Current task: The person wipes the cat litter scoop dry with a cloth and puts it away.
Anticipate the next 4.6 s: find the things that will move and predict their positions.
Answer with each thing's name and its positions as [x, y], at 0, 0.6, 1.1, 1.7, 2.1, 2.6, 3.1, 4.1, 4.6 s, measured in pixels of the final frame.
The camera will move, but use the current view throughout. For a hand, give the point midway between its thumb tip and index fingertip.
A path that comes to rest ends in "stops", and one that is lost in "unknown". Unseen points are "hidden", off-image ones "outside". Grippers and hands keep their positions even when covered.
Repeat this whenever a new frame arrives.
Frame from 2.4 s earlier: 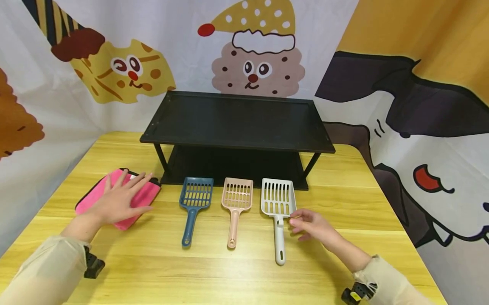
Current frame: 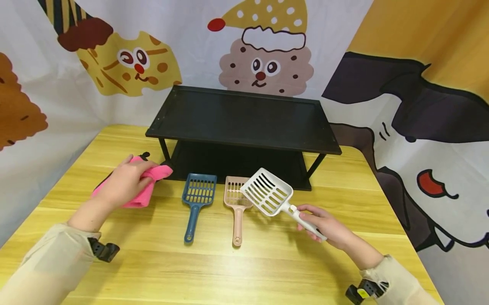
pink cloth with black trim: [134, 183] [162, 181] [190, 180] [210, 190] [206, 176] [193, 169] [212, 182] [214, 193] [204, 177]
white litter scoop: [280, 202] [267, 203] [248, 205] [247, 202] [248, 195] [256, 191] [244, 201] [247, 207] [254, 204]
left hand: [153, 172] [184, 174] [215, 178] [237, 201] [229, 191] [221, 173] [240, 178] [233, 179] [216, 163]
right hand: [299, 214] [288, 212] [269, 213] [266, 207] [269, 202] [277, 201] [264, 207] [272, 211] [279, 210]

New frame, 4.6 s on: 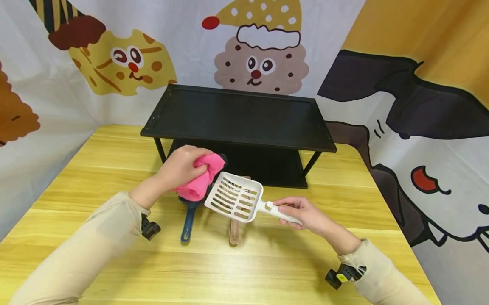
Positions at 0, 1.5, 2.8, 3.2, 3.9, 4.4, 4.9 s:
pink cloth with black trim: [199, 176] [200, 173] [219, 189] [209, 188] [198, 181] [191, 174] [189, 175]
white litter scoop: [250, 202] [262, 183] [256, 198] [273, 189] [289, 153] [301, 135] [300, 133]
left hand: [212, 161] [204, 158] [240, 183] [221, 175] [203, 167] [193, 160] [190, 162]
right hand: [275, 208] [284, 195] [283, 198] [301, 193] [316, 167] [322, 153] [316, 149]

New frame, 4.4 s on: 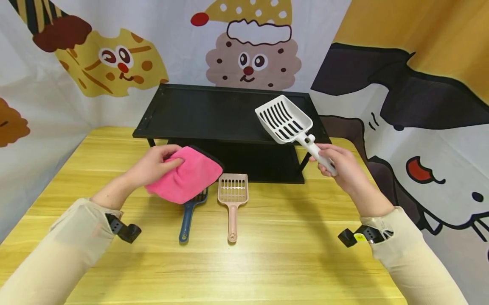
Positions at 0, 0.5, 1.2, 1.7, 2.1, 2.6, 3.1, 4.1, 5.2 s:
pink cloth with black trim: [186, 175] [183, 176] [179, 175] [177, 176] [177, 176] [177, 176] [176, 175] stops
white litter scoop: [295, 131] [294, 129] [291, 126] [292, 115] [293, 116] [291, 112] [291, 108] stops
pale pink litter scoop: [233, 202] [233, 202] [233, 202] [233, 202] [233, 202] [233, 202] [233, 202] [233, 202] [240, 195]
left hand: [187, 160] [184, 162] [178, 160] [175, 162] [177, 162] [176, 162] [174, 160] [169, 156] [170, 156]
right hand: [316, 148] [310, 144] [310, 160] [303, 146] [305, 148] [305, 142] [308, 140] [242, 209] [250, 206]

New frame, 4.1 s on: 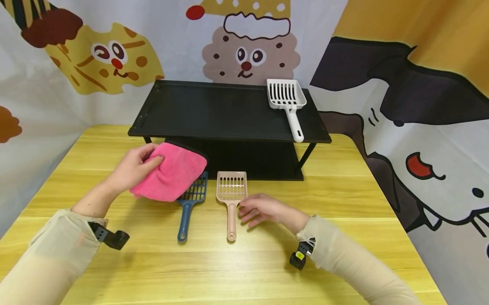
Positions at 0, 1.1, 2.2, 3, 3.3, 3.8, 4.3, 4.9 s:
pink cloth with black trim: [170, 172] [171, 171] [195, 181] [207, 184] [198, 182] [192, 179] [202, 182] [192, 177]
pale pink litter scoop: [231, 200] [241, 194] [243, 195] [242, 191] [239, 191] [242, 202] [237, 201] [248, 192]
left hand: [166, 155] [166, 155] [204, 170] [237, 195] [227, 190] [219, 174] [235, 191] [216, 170]
right hand: [241, 208] [250, 205] [261, 200] [258, 194] [259, 196] [264, 203] [256, 203] [270, 197]

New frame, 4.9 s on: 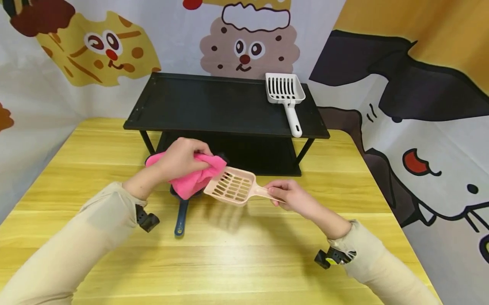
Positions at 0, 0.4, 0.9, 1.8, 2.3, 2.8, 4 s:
pink cloth with black trim: [189, 173] [192, 177] [187, 177] [196, 172] [194, 169] [207, 170] [226, 173]
pale pink litter scoop: [245, 188] [246, 182] [252, 186] [242, 183] [256, 179] [249, 192] [240, 196]
left hand: [214, 166] [222, 188] [214, 169] [223, 172] [205, 151] [216, 154] [233, 165]

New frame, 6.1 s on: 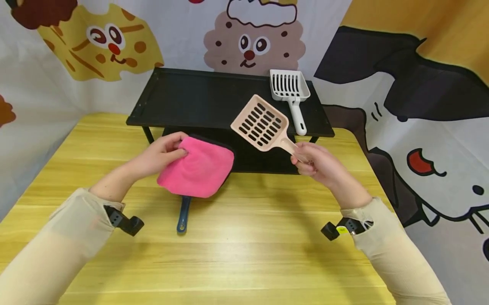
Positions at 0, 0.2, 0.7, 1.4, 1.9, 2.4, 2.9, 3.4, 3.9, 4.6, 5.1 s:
pink cloth with black trim: [196, 167] [190, 166] [184, 166] [178, 166] [157, 162] [127, 166] [117, 167] [121, 168] [122, 168] [126, 168] [131, 168]
pale pink litter scoop: [273, 134] [265, 124] [255, 114] [255, 110] [254, 104] [252, 97] stops
blue litter scoop: [186, 200] [186, 200] [186, 200] [186, 200] [186, 200] [186, 200] [186, 200] [186, 200] [186, 200] [194, 189] [206, 190]
left hand: [191, 150] [183, 150] [176, 151] [168, 149] [141, 145] [108, 151] [95, 151] [101, 152] [103, 153] [107, 152] [115, 152]
right hand: [297, 151] [286, 144] [268, 130] [272, 134] [266, 127] [265, 121] [262, 135] [220, 177] [192, 202] [198, 199] [214, 196]

